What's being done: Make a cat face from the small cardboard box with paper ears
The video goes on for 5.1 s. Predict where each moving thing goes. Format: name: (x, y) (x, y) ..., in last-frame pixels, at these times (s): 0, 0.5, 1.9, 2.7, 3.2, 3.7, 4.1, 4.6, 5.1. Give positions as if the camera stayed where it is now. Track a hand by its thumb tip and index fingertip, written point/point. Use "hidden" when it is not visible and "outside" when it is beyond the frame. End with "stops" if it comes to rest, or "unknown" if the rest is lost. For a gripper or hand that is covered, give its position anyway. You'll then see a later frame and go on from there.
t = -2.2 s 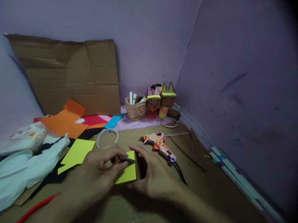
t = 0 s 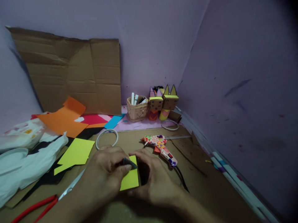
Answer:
small cardboard box with yellow top: (131, 176) (131, 176) (131, 176) (128, 165) (116, 156) stops
dark triangular paper ear: (130, 164) (130, 163) (131, 163) (135, 151) (123, 144) (118, 144) stops
dark triangular paper ear: hidden hidden hidden hidden (140, 187) (135, 188) (129, 208) (131, 185) (130, 183)
left hand: (126, 162)/(129, 173) (127, 163)/(129, 173) (127, 163)/(130, 173) (123, 177)/(122, 141) (115, 167)/(114, 138) (119, 188)/(127, 185) (114, 180)/(123, 180) (120, 190)/(129, 185) (125, 185)/(127, 190)
right hand: (126, 197)/(125, 160) (126, 198)/(126, 164) (127, 197)/(125, 163) (128, 183)/(132, 142) (141, 192)/(142, 173) (146, 188)/(135, 177) (142, 198)/(135, 185) (135, 191)/(135, 198) (149, 157)/(152, 158)

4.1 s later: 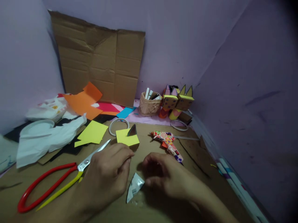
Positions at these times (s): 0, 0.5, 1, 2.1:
dark triangular paper ear: (135, 186) (139, 168) (140, 166) (108, 157)
left hand: (127, 159)/(136, 161) (133, 168)/(140, 167) (138, 165)/(138, 171) (104, 150)/(101, 154)
right hand: (148, 182)/(142, 169) (142, 174)/(141, 180) (158, 148)/(159, 150) (164, 155)/(162, 157)

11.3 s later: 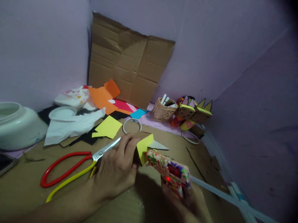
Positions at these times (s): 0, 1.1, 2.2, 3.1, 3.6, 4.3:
dark triangular paper ear: hidden hidden hidden (118, 145) (119, 139) (130, 136)
colorful patterned hot glue gun: (169, 170) (168, 171) (177, 171) (181, 149) (185, 154) (185, 154)
left hand: (128, 161)/(140, 138) (129, 161)/(140, 138) (138, 161)/(140, 140) (122, 140)/(119, 140) (127, 139)/(127, 141) (144, 139)/(144, 140)
right hand: (162, 180)/(160, 178) (161, 182)/(158, 176) (170, 187)/(166, 181) (179, 154)/(183, 169) (168, 161)/(172, 138) (147, 164)/(152, 137)

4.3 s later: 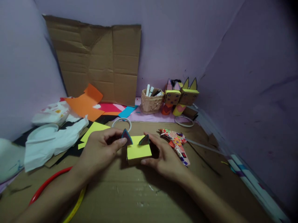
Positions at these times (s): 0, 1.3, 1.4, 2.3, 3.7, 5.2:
dark triangular paper ear: (127, 137) (132, 140) stops
left hand: (128, 139)/(130, 139) (129, 140)/(131, 145) (129, 141)/(131, 145) (130, 142)/(132, 145) (129, 143)/(129, 146) (130, 144)/(131, 149)

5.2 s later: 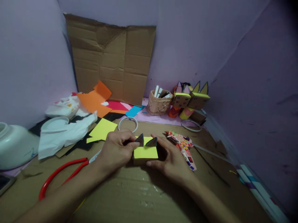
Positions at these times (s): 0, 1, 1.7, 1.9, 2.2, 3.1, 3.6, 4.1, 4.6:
small cardboard box with yellow top: (145, 152) (145, 153) (145, 153) (145, 153) (145, 153) (145, 153) (145, 153) (145, 162) (137, 171)
dark triangular paper ear: (152, 142) (153, 142) (152, 140) (153, 140) (152, 141) (153, 142) (152, 142) (153, 143) (145, 155)
dark triangular paper ear: (140, 140) (140, 141) (140, 139) (140, 139) (140, 138) (140, 139) (140, 140) (139, 141) (131, 154)
left hand: (137, 142)/(138, 147) (134, 142)/(135, 141) (136, 144)/(136, 148) (136, 144)/(136, 147) (136, 143)/(136, 146) (137, 142)/(136, 144) (136, 163)/(137, 129) (135, 145)/(134, 133) (129, 161)/(130, 162)
right hand: (146, 163)/(147, 136) (161, 144)/(157, 141) (153, 142)/(154, 147) (153, 142)/(154, 148) (153, 143)/(153, 148) (160, 141)/(157, 135) (149, 164)/(151, 137) (149, 170)/(147, 142) (136, 184)/(140, 146)

